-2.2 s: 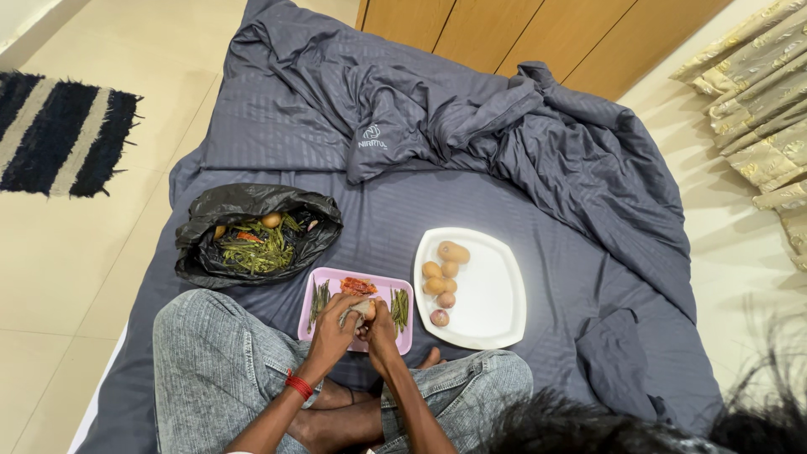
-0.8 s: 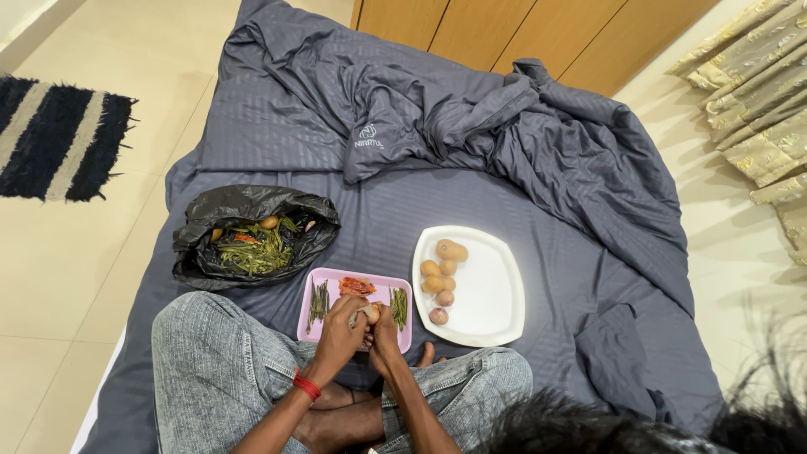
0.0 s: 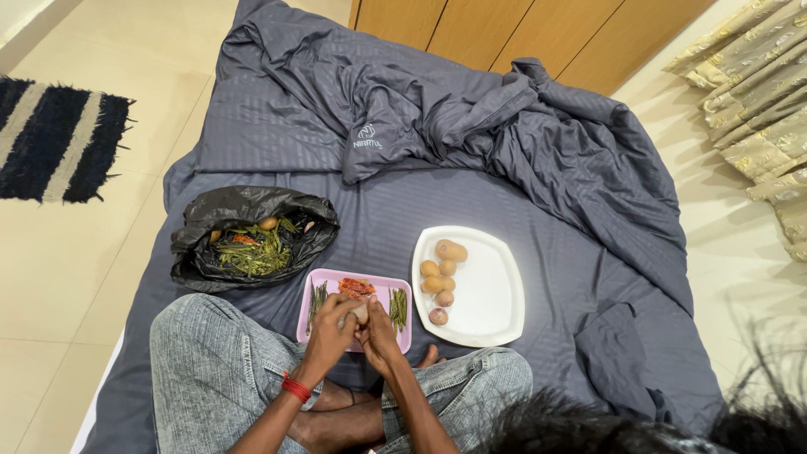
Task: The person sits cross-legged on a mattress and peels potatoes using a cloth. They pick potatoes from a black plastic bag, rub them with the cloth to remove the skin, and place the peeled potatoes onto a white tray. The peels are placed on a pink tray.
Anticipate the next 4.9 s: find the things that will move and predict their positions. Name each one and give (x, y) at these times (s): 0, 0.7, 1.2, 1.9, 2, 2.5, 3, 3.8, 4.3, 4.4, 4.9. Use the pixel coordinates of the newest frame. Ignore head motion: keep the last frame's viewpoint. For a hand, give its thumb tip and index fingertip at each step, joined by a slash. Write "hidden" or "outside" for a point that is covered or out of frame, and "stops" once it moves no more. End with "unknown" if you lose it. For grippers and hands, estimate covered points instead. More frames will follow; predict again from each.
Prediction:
left hand: (353, 314)/(361, 302) (368, 317)/(371, 311) (362, 313)/(368, 310) (368, 331)/(378, 319) (366, 331)/(376, 318) (368, 325)/(372, 322) (367, 321)/(375, 318) (363, 312)/(366, 312) (361, 311)/(365, 310) (365, 317)/(369, 316) (366, 316)/(370, 309)
right hand: (376, 299)/(361, 302) (379, 307)/(371, 313) (378, 307)/(372, 316) (383, 304)/(377, 316) (384, 305)/(377, 314) (381, 305)/(375, 316) (383, 303)/(370, 309) (382, 309)/(374, 317) (381, 310)/(374, 319) (382, 311)/(373, 317) (386, 300)/(371, 309)

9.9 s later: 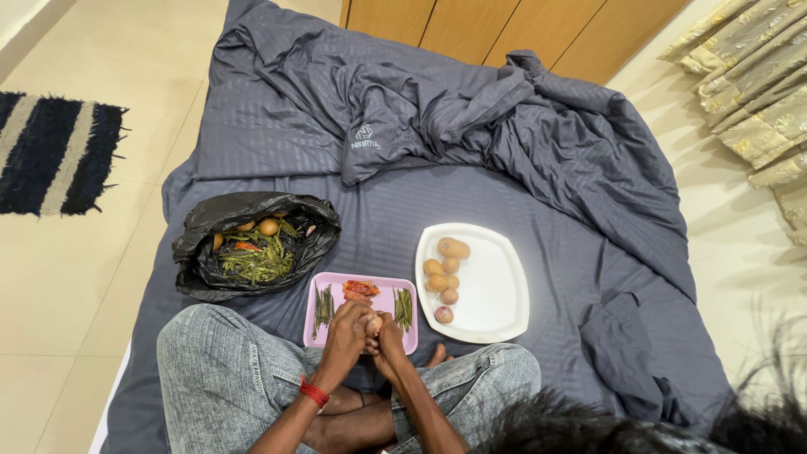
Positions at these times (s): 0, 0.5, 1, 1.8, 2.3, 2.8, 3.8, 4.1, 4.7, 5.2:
left hand: (364, 319)/(370, 315) (367, 321)/(371, 315) (365, 317)/(368, 312) (370, 324)/(373, 325) (370, 324)/(376, 322) (368, 324)/(375, 323) (369, 326)/(372, 327) (366, 339)/(379, 323) (368, 334)/(379, 320) (367, 326)/(376, 317)

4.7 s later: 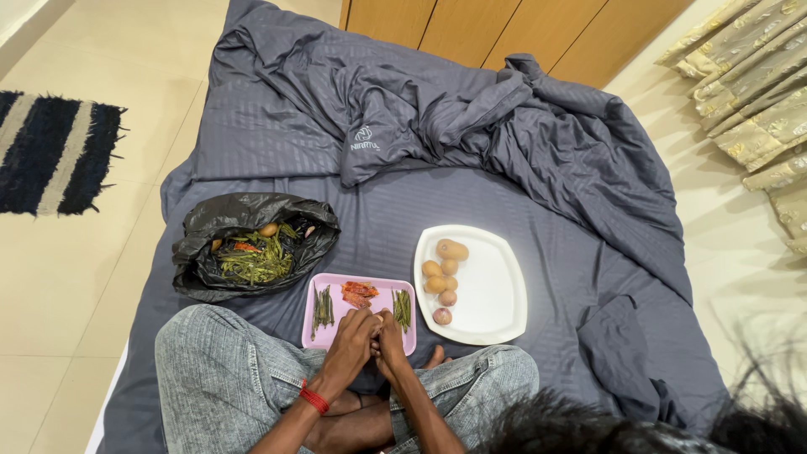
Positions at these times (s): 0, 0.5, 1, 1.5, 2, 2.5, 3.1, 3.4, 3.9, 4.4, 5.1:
left hand: (366, 335)/(377, 322) (366, 328)/(374, 318) (368, 329)/(377, 323) (370, 330)/(377, 321) (366, 325)/(374, 320) (372, 328)/(377, 322) (370, 331)/(376, 326) (352, 316)/(358, 309) (361, 324)/(366, 321) (360, 320)/(366, 318) (362, 334)/(370, 324)
right hand: (385, 312)/(375, 323) (387, 305)/(369, 318) (382, 311)/(371, 322) (384, 310)/(375, 324) (389, 306)/(371, 320) (385, 308)/(375, 324) (387, 310)/(374, 322) (377, 311)/(361, 313) (379, 311)/(367, 312) stops

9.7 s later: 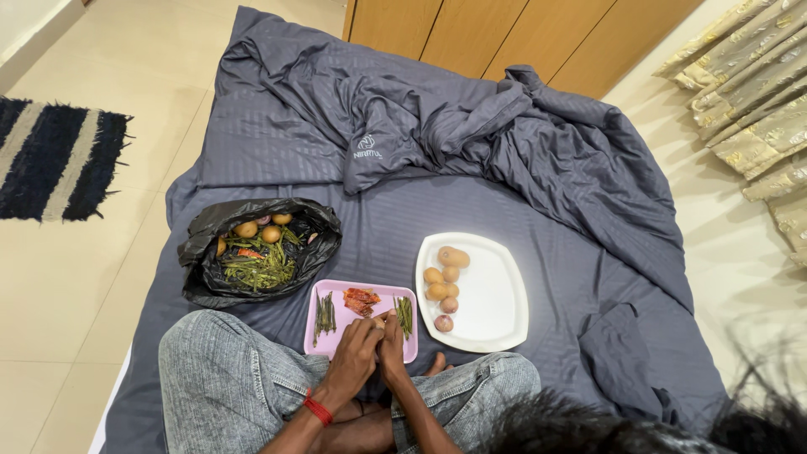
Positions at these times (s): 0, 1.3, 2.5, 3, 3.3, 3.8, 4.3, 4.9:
left hand: (368, 346)/(379, 332) (368, 323)/(370, 320) stops

